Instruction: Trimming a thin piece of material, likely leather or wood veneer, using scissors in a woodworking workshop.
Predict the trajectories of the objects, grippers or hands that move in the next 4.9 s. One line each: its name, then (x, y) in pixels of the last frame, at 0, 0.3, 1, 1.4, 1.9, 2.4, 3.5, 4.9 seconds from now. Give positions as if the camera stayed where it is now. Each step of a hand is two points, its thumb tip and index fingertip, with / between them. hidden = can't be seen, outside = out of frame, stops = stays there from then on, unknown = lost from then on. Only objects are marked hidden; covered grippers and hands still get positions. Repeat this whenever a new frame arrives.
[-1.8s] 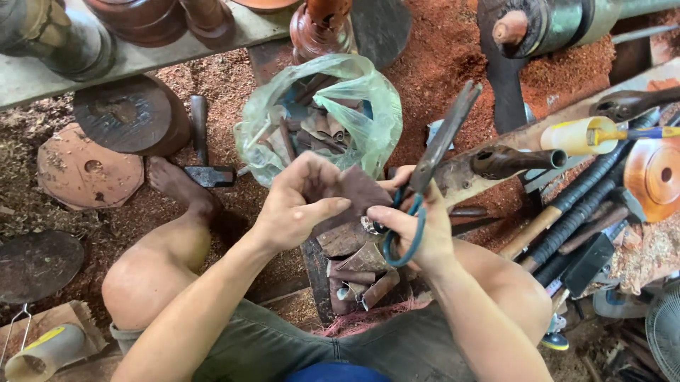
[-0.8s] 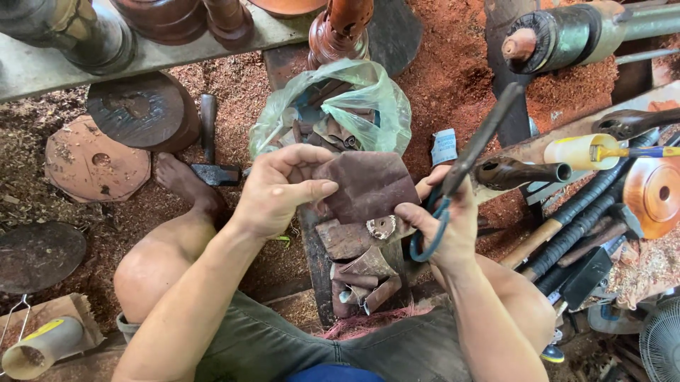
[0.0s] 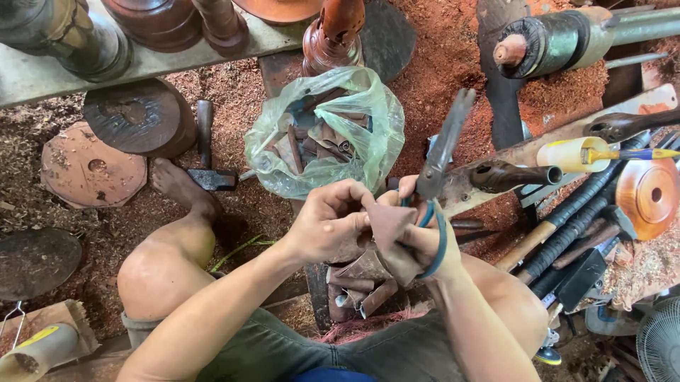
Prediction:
large scissors with teal handles: (429, 186) (418, 181) (451, 186) (458, 189) (461, 180) (455, 182) (387, 245) (377, 262)
brown sandpaper piece: (391, 236) (389, 220) (387, 214) (392, 212) (390, 210) (387, 198) (339, 184) (332, 198)
left hand: (374, 219)/(373, 214) (376, 213)/(373, 206) (365, 212)/(366, 206) (373, 208)/(379, 195) (371, 202)/(375, 196) (383, 206)/(388, 195) (328, 188)/(334, 169) (315, 196)/(335, 187)
right hand: (399, 229)/(404, 193) (392, 215)/(391, 194) (398, 199)/(429, 183) (400, 201)/(439, 181) (405, 194)/(441, 179) (398, 207)/(432, 187) (367, 273)/(370, 209) (377, 278)/(360, 235)

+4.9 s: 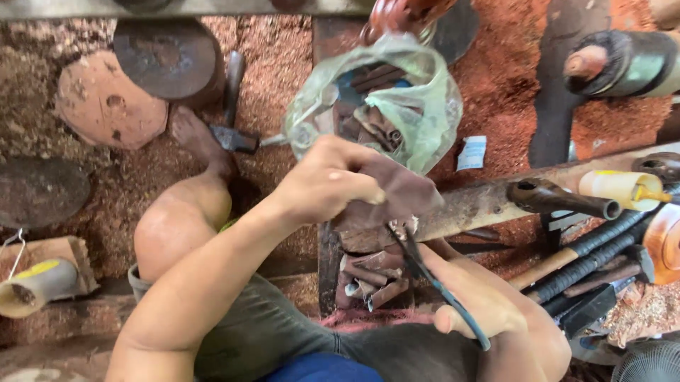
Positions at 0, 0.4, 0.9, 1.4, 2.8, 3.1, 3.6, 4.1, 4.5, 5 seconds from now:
large scissors with teal handles: (421, 267) (412, 272) (409, 272) (408, 277) (458, 203) (517, 246) (632, 211) (545, 198) (457, 182) (460, 181)
brown sandpaper piece: (393, 193) (396, 217) (391, 222) (392, 232) (399, 215) (252, 58) (380, 251) (381, 271) stops
brown sandpaper piece with printed backing: hidden hidden hidden hidden hidden hidden hidden (399, 128) (416, 200) (418, 193)
left hand: (376, 188)/(397, 181) (382, 212)/(388, 210) (373, 219)/(392, 215) (377, 233)/(385, 229) (393, 209)/(399, 199) (289, 132)/(290, 140) (401, 239)/(389, 230) (402, 119)/(391, 114) (419, 212)/(425, 203) (430, 189)/(411, 180)
right hand: (430, 289)/(399, 232) (413, 313)/(391, 241) (400, 301)/(393, 267) (423, 321)/(410, 271) (416, 234)/(434, 210) (457, 252)/(468, 212) (563, 204)/(607, 196) (477, 205)/(518, 184) (411, 227)/(433, 187) (421, 210)/(445, 179)

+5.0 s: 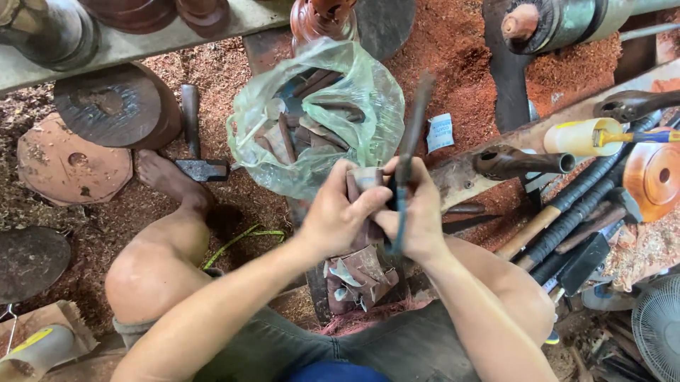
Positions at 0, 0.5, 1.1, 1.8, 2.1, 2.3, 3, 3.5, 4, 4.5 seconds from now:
large scissors with teal handles: (404, 170) (413, 169) (506, 176) (456, 197) (424, 199) (418, 194) (448, 192) (376, 238) (375, 240) (382, 263)
brown sandpaper piece with printed backing: (367, 191) (362, 184) (377, 209) (348, 207) (345, 211) (342, 216) (360, 203) (329, 192) (327, 190) (277, 214)
left hand: (376, 184)/(358, 180) (352, 182)/(349, 169) (320, 189)/(340, 174) (345, 188)/(321, 140) (350, 191)/(347, 196) (358, 203)/(342, 210) (368, 216)/(371, 203) (343, 202)/(345, 195) (340, 204)/(342, 198) (311, 205)/(322, 186)
right hand: (374, 207)/(389, 172) (377, 189)/(398, 166) (443, 198)/(475, 157) (390, 221)/(423, 189) (382, 225)/(402, 197) (377, 229)/(396, 192) (387, 210)/(417, 186) (361, 287)/(358, 202) (357, 285)/(361, 212) (400, 309)/(368, 240)

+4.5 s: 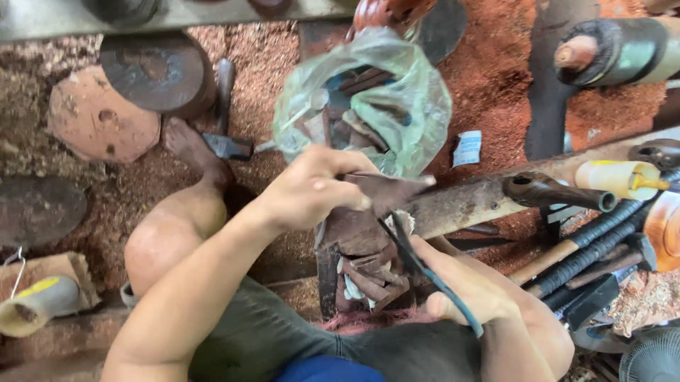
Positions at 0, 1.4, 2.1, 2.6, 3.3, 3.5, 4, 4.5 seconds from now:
large scissors with teal handles: (414, 261) (397, 274) (480, 209) (593, 187) (513, 191) (517, 189) (487, 191) (512, 212)
brown sandpaper piece with printed backing: (377, 202) (365, 238) (422, 219) (393, 273) (379, 273) stops
brown sandpaper sheet: hidden hidden hidden hidden (379, 121) (397, 201) (407, 189) (411, 205)
left hand: (362, 192)/(374, 173) (359, 240)/(367, 236) (402, 224)/(407, 222) (373, 280)/(381, 270) (379, 110)/(367, 108) (392, 193)/(407, 180) (386, 181)/(403, 151) (381, 177)/(395, 145)
right hand: (437, 312)/(397, 234) (405, 327)/(399, 275) (419, 237)/(447, 204) (520, 201)/(565, 184) (460, 209)/(488, 187) (465, 220)/(484, 176) (426, 224)/(453, 187) (435, 226)/(476, 200)

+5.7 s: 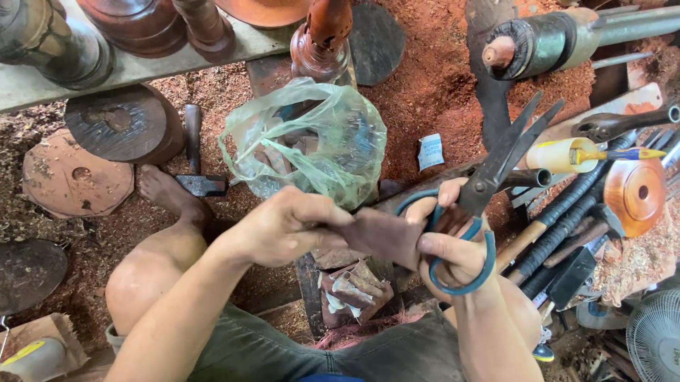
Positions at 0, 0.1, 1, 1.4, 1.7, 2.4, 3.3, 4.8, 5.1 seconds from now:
large scissors with teal handles: (477, 191) (461, 193) (455, 189) (487, 196) (492, 190) (443, 186) (424, 197) (373, 247) (382, 268)
brown sandpaper sheet: (382, 236) (387, 257) (383, 219) (399, 222) (398, 214) (379, 195) (370, 187) (333, 191) (302, 204)
left hand: (337, 244)/(351, 229) (348, 247)/(362, 238) (383, 234)/(367, 225) (387, 234)/(377, 223) (383, 220)/(380, 220) (375, 204)/(378, 202) (367, 193)/(369, 191) (338, 208)/(341, 205) (314, 198)/(318, 191)
right hand: (423, 246)/(444, 199) (413, 248)/(429, 204) (402, 223)/(426, 192) (415, 229)/(452, 196) (426, 208)/(459, 186) (393, 220)/(419, 190) (369, 220)/(396, 197) (363, 295)/(360, 246) (384, 318)/(362, 251)

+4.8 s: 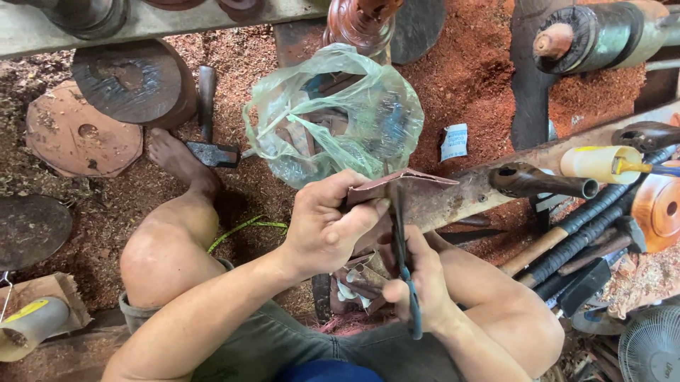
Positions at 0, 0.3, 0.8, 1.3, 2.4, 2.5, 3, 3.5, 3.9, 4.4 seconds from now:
large scissors with teal handles: (401, 246) (409, 269) (392, 278) (385, 280) (453, 211) (456, 206) (535, 187) (461, 184) (488, 183) (433, 199)
brown sandpaper sheet: (391, 193) (356, 205) (354, 231) (356, 235) (404, 225) (407, 223) (381, 261) (383, 261) (383, 261) hidden
reddish-brown sandpaper piece: hidden hidden hidden hidden hidden hidden hidden hidden (306, 117) (367, 217)
green plastic bag of sandpaper scraps: (336, 117) (336, 117) (336, 117) (336, 117) (336, 117) (336, 117) (336, 117) (347, 124) (355, 119) (353, 126)
left hand: (376, 205)/(379, 202) (352, 192)/(357, 184) (361, 225)/(352, 222) (361, 231)/(353, 226) (386, 226)/(385, 227) (385, 228)/(385, 230) (378, 268)/(381, 258) (318, 128)/(299, 129) (305, 68)/(305, 78) (372, 196)/(384, 197)
right hand: (390, 298)/(384, 242) (411, 325)/(385, 247) (404, 321)/(381, 255) (396, 352)/(368, 288) (402, 244)/(425, 214) (406, 242)/(429, 209) (476, 207)/(502, 185) (439, 203)/(444, 171) (443, 204)/(457, 173) (386, 247)/(405, 189)

